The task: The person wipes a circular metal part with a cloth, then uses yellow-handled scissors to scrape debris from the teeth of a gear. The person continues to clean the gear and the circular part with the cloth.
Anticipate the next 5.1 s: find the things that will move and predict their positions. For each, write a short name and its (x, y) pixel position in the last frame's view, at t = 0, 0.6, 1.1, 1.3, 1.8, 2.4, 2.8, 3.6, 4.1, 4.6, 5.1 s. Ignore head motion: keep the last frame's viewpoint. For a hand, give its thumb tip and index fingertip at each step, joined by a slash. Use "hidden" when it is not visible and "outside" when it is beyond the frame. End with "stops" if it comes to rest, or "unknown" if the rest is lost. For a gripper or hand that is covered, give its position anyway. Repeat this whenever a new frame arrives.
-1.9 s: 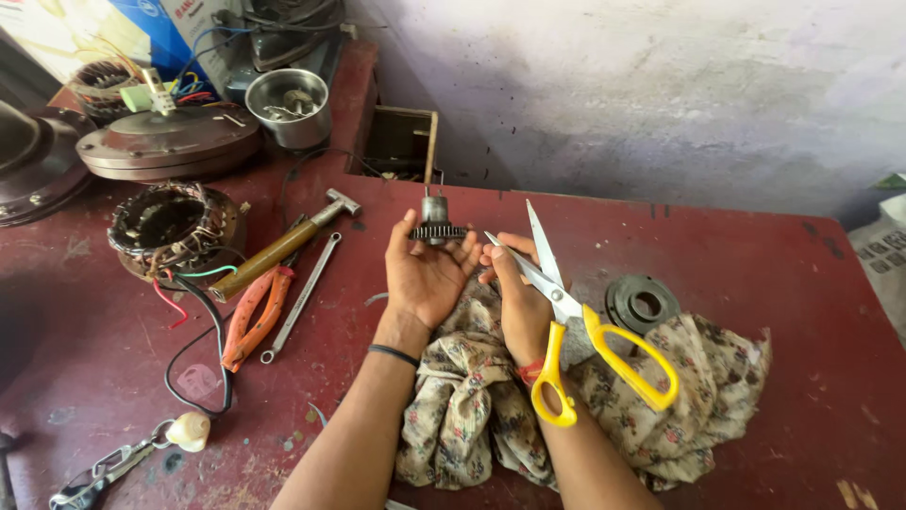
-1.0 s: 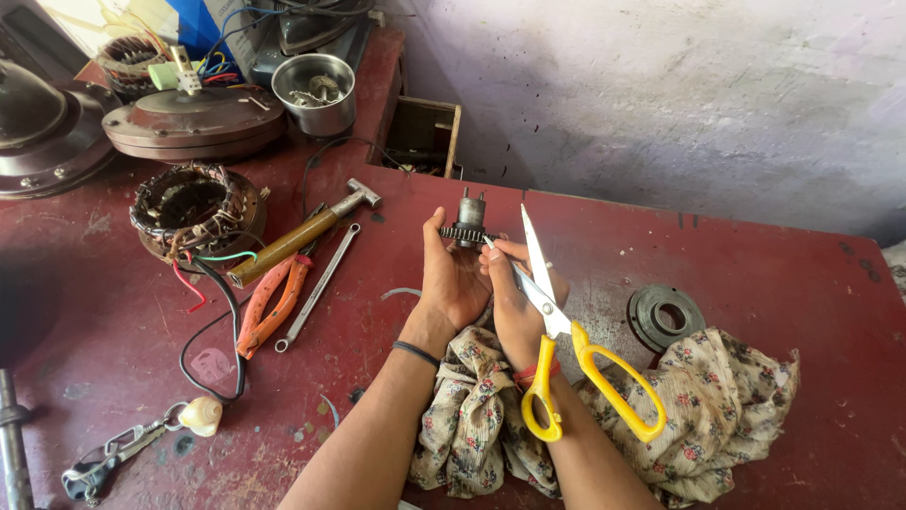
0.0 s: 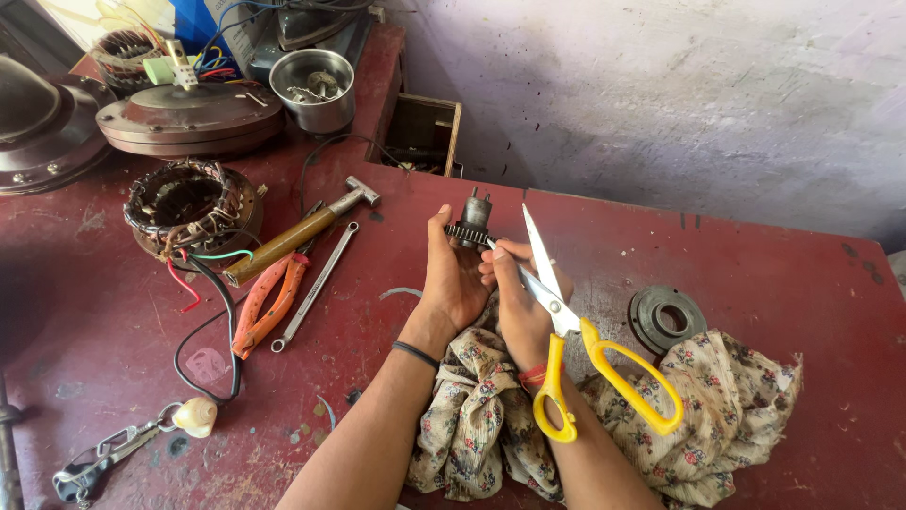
dark metal gear with pronged hub: (471, 227) (486, 232) (472, 228) (472, 229) (481, 231) (483, 231) (481, 230) (459, 225) (452, 227) (471, 230) (454, 229)
yellow-handled scissors: (565, 322) (587, 330) (570, 323) (566, 324) (572, 324) (596, 316) (599, 307) (637, 266) (607, 262) (619, 269) (595, 272)
left hand: (442, 203)/(486, 228) (467, 213)/(489, 221) (436, 205)/(486, 236) (438, 207)/(485, 238) (456, 212)/(493, 232) (458, 209)/(500, 242) (459, 211)/(498, 243) (425, 208)/(471, 223) (418, 214)/(465, 227) (440, 212)/(488, 224) (417, 216)/(465, 234)
right hand: (501, 255)/(500, 244) (522, 253)/(522, 243) (496, 258)/(499, 246) (495, 255)/(495, 247) (502, 257)/(504, 252) (518, 253)/(511, 255) (513, 258)/(508, 262) (544, 255)/(544, 266) (537, 265)/(533, 270) (534, 263)/(530, 263) (509, 278)/(506, 277)

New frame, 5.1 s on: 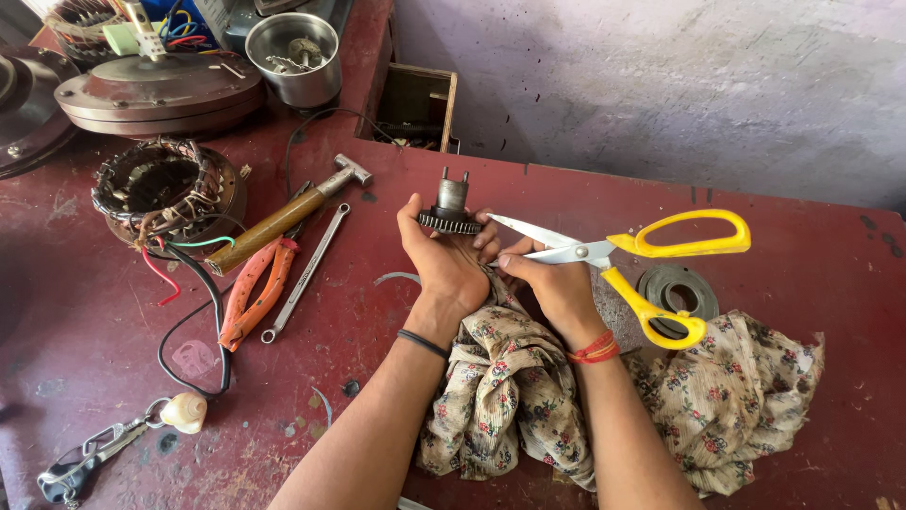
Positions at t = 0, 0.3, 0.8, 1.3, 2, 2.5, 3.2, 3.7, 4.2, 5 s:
dark metal gear with pronged hub: (450, 211) (453, 210) (482, 208) (481, 204) (492, 205) stops
yellow-handled scissors: (599, 254) (656, 276) (607, 289) (622, 286) (615, 295) (609, 297) (612, 292) (608, 287) (613, 283) (614, 279)
left hand: (411, 198)/(462, 216) (413, 197)/(468, 213) (432, 183)/(497, 218) (454, 182)/(499, 216) (470, 186)/(504, 218) (480, 190)/(506, 220) (476, 189)/(509, 217) (476, 189)/(517, 219) (476, 189)/(512, 223) (476, 188)/(509, 220)
right hand: (509, 261)/(506, 260) (565, 227)/(562, 225) (523, 227)/(518, 222) (529, 225)/(527, 225) (523, 237)/(525, 228) (522, 233)/(524, 228) (521, 235)/(524, 230) (516, 235)/(517, 231) (522, 235)/(525, 229) (523, 231)/(521, 228)

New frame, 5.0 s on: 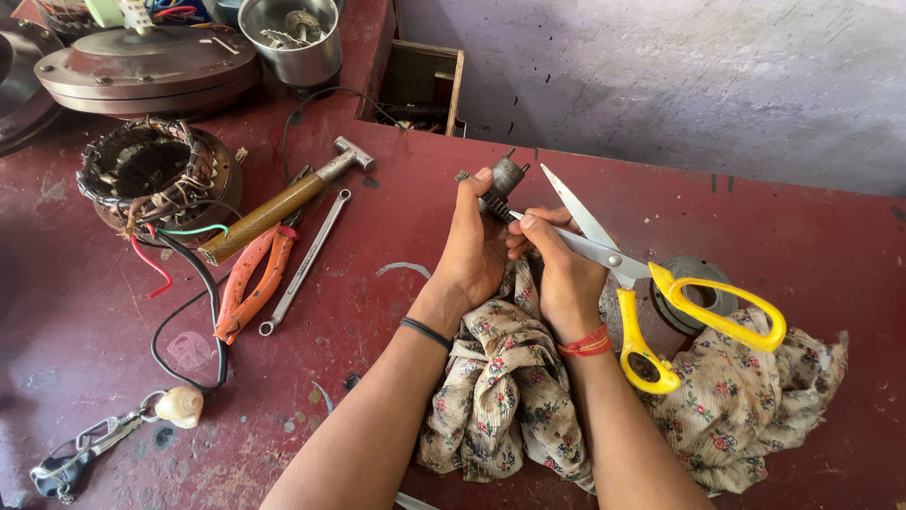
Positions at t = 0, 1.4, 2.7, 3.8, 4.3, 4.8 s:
dark metal gear with pronged hub: (500, 190) (496, 188) (463, 189) (487, 189) (495, 189) (494, 190)
yellow-handled scissors: (628, 269) (629, 268) (638, 263) (622, 276) (619, 280) (617, 283)
left hand: (482, 172)/(516, 206) (474, 169)/(514, 209) (425, 176)/(481, 202) (454, 172)/(504, 207) (465, 170)/(502, 211) (470, 172)/(506, 207)
right hand: (531, 219)/(530, 215) (535, 220)/(535, 217) (527, 268)/(523, 257) (523, 224)/(524, 213) stops

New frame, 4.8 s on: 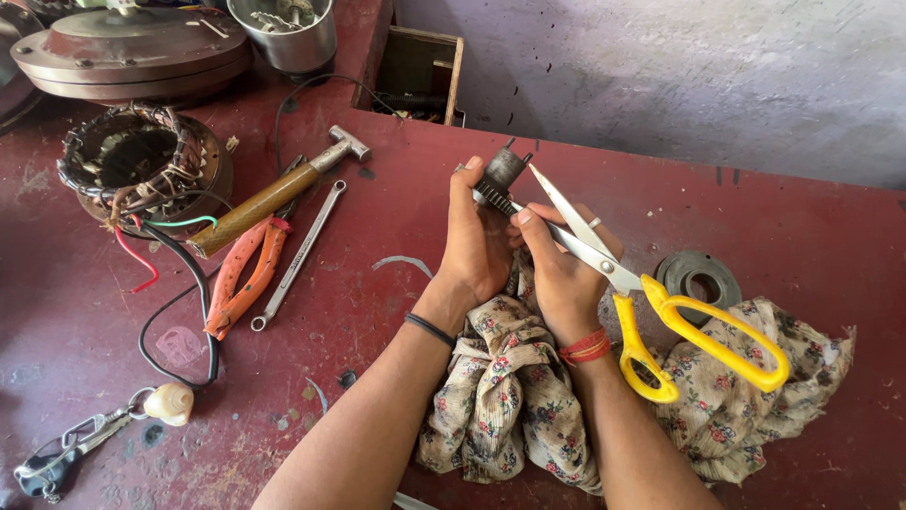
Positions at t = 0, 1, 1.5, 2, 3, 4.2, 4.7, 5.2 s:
yellow-handled scissors: (623, 280) (630, 276) (634, 276) (640, 275) (632, 272) (640, 274) stops
left hand: (471, 163)/(509, 200) (477, 160)/(518, 199) (476, 161)/(515, 202) (475, 160)/(517, 199) (473, 159)/(517, 205) (480, 163)/(523, 211) (482, 163)/(522, 204) (496, 166)/(525, 204)
right hand: (526, 215)/(531, 208) (527, 218)/(523, 210) (532, 213)/(527, 208) (537, 214)/(528, 210) (533, 213)/(526, 213) (542, 212)/(530, 213) stops

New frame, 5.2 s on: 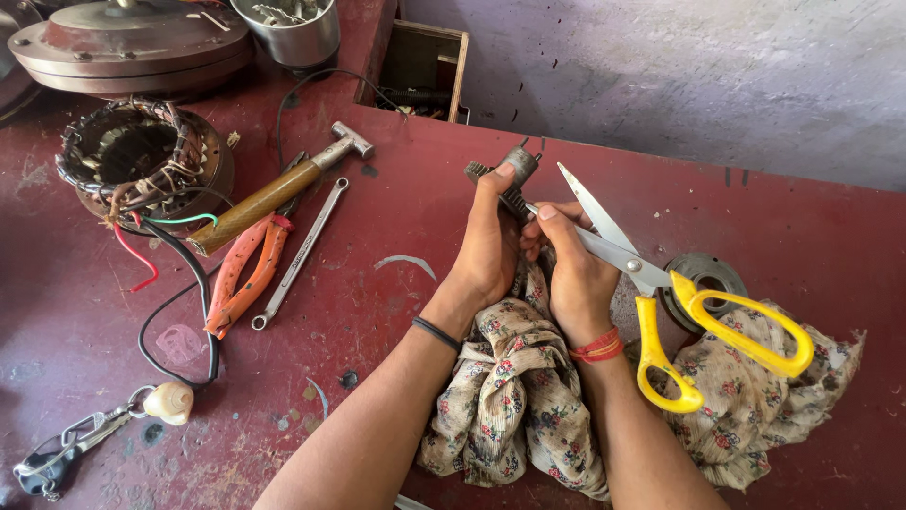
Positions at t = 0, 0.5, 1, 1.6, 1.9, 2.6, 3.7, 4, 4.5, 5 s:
dark metal gear with pronged hub: (508, 180) (510, 179) (508, 180) (509, 181) (509, 181) (509, 181) (483, 180) (498, 182) (490, 194) (505, 196)
yellow-handled scissors: (648, 276) (658, 274) (653, 274) (653, 278) (650, 276) (652, 278) (651, 457) (694, 436) (732, 428) (642, 327)
left hand: (502, 168)/(530, 206) (503, 169)/(533, 212) (507, 170)/(524, 204) (506, 168)/(531, 212) (502, 170)/(528, 223) (503, 168)/(528, 216) (454, 171)/(502, 202) (468, 159)/(509, 200) (458, 171)/(500, 215) (480, 172)/(527, 197)
right hand: (550, 212)/(539, 213) (554, 215)/(544, 215) (549, 218)/(538, 218) (557, 212)/(545, 216) (550, 218)/(539, 219) (555, 211)/(545, 212) (564, 363)/(575, 345) (598, 344)/(599, 336) (609, 342)/(613, 339) (532, 248)/(538, 229)

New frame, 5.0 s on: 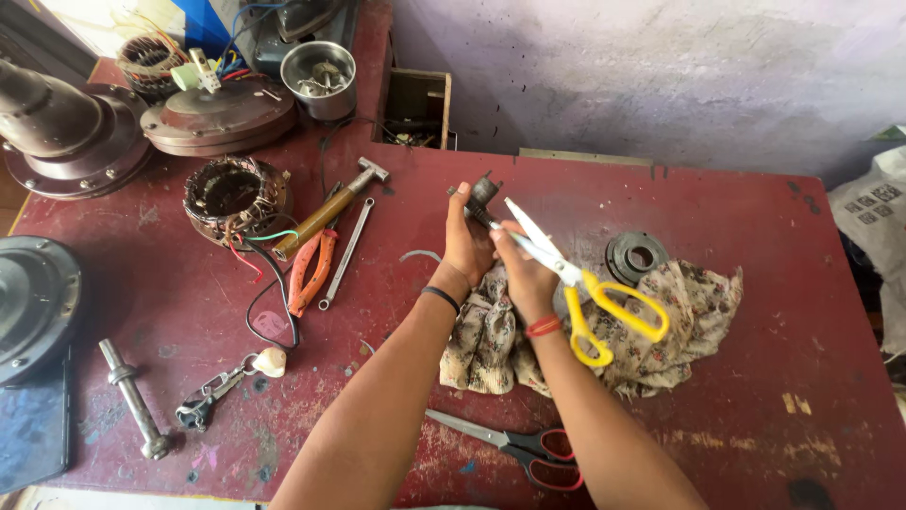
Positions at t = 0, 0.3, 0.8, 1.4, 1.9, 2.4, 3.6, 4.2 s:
left hand: (460, 188)/(494, 200) (463, 180)/(497, 196) (474, 181)/(500, 191) (477, 181)/(485, 187) (470, 183)/(496, 201) (469, 184)/(490, 197) (476, 186)/(479, 187) (477, 187)/(480, 186)

